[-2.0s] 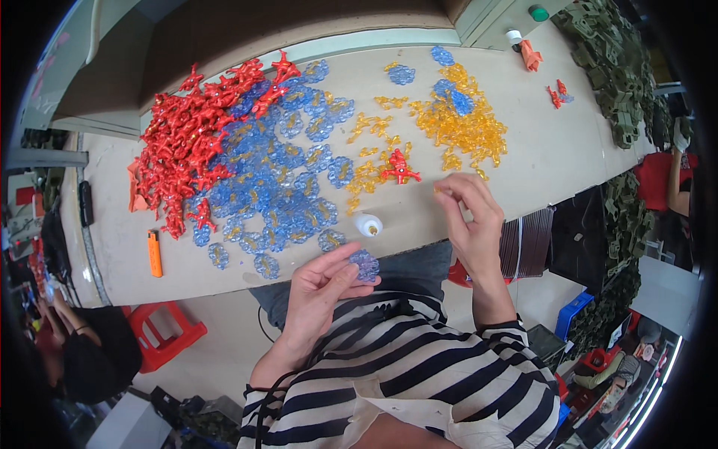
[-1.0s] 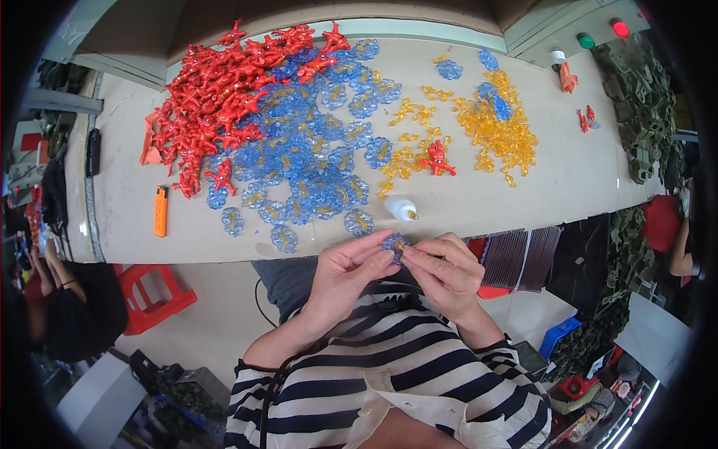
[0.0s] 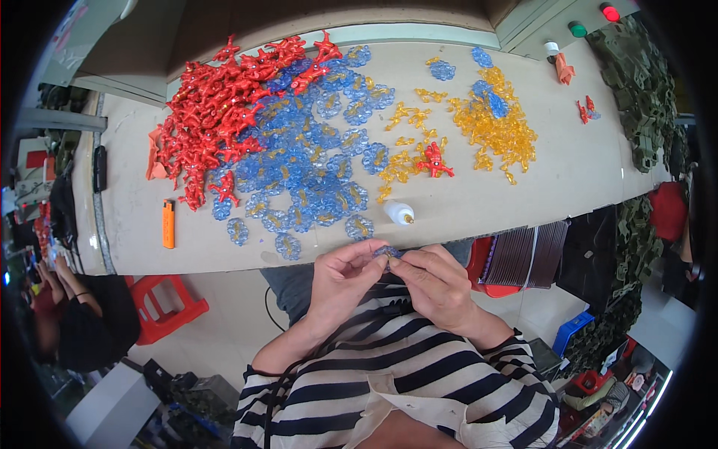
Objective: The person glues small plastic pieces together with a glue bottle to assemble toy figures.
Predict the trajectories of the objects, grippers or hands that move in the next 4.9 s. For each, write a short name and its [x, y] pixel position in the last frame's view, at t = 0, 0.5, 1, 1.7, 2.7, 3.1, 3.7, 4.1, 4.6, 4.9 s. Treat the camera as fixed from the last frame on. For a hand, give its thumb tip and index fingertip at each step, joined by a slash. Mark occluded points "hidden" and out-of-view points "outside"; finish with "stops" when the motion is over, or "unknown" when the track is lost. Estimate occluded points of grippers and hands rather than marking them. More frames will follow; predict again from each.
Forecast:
white glue bottle: [398, 212] [398, 212] [398, 215] [454, 226] [432, 258] [432, 259] [441, 220] [407, 204] stops
round translucent blue piece: [387, 253] [381, 248] [352, 140] hidden [358, 147] stops
round translucent blue piece: [442, 71] [442, 71] [442, 71] [422, 83] [369, 228] [370, 226] [367, 239] [378, 254] [391, 254] [393, 254]
left hand: [382, 259]/[386, 243] [377, 250]/[381, 238] [358, 133]/[353, 119] [430, 103]/[440, 76] [369, 242]/[365, 204] [373, 245]/[364, 204] [353, 234]/[366, 214] [366, 249]/[379, 233] [379, 249]/[391, 234] [380, 248]/[391, 233]
right hand: [403, 274]/[397, 262] [393, 273]/[390, 259] [391, 229]/[403, 201] [430, 235]/[442, 206] [413, 264]/[427, 233] [414, 265]/[428, 233] [427, 230]/[439, 204] [458, 194]/[466, 178] [472, 187]/[477, 175] [470, 191]/[477, 175]

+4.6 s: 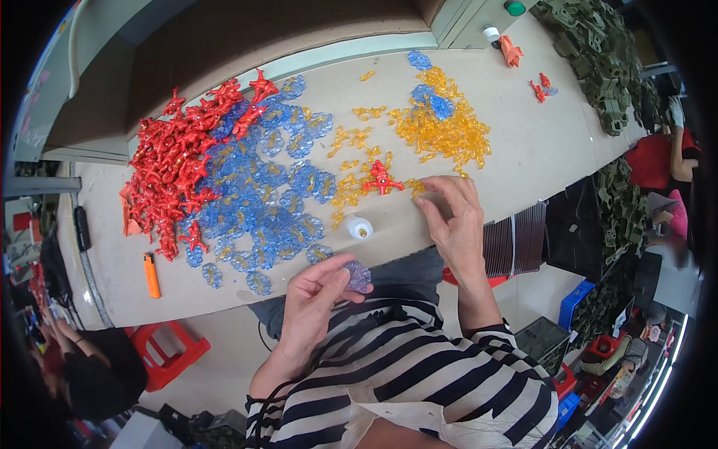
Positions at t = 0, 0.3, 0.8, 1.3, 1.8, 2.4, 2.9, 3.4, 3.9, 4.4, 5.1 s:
white glue bottle: [359, 228] [359, 228] [359, 228] [359, 228] [359, 228] [359, 228] [359, 228] [359, 228] [359, 228] [401, 230] [436, 236]
round translucent blue piece: [356, 276] [358, 275] [361, 275] [366, 269] [360, 267] [359, 271] [355, 267] [352, 276] [277, 152] hidden hidden
small yellow plastic piece: [417, 186] [422, 185] [425, 189] [378, 260] [367, 262] [367, 269] [362, 268] [360, 276] hidden hidden hidden
round translucent blue piece: [440, 106] [440, 106] [440, 106] [440, 106] [440, 106] [440, 106] [440, 106] [440, 106] [440, 106] [439, 105] [368, 222]
left hand: [343, 273]/[353, 256] [344, 272]/[354, 255] [348, 272]/[358, 255] [353, 271]/[358, 249] [356, 275]/[359, 250] [353, 276]/[355, 256] [347, 272]/[350, 250] [343, 275]/[346, 254] [277, 166]/[273, 145] [435, 108]/[431, 90] [352, 238]/[352, 214]
right hand: [429, 195]/[432, 182] [427, 199]/[431, 183] [430, 197]/[432, 189] [388, 273]/[387, 258] [379, 277]/[375, 266] [376, 282]/[369, 266] [373, 277]/[365, 260] [369, 289]/[363, 270] [361, 247]/[369, 211] [391, 240]/[401, 215] [419, 245]/[428, 215]

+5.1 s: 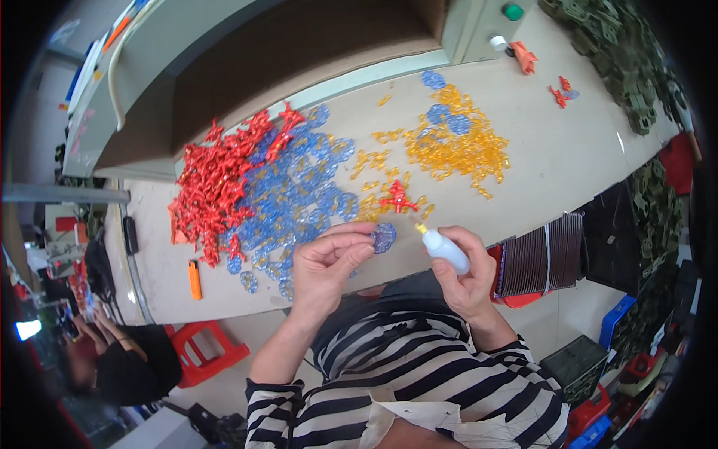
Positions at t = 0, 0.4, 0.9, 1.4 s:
white glue bottle: [445, 250] [425, 282] [416, 281] [413, 281]
round translucent blue piece: [383, 237] [360, 254] stops
left hand: [369, 251]/[369, 230] [363, 265]/[352, 232] [372, 274]/[357, 237] [370, 270]/[350, 240]
right hand: [432, 259]/[442, 230] [410, 289]/[420, 257] [405, 286]/[411, 257] [405, 285]/[410, 259]

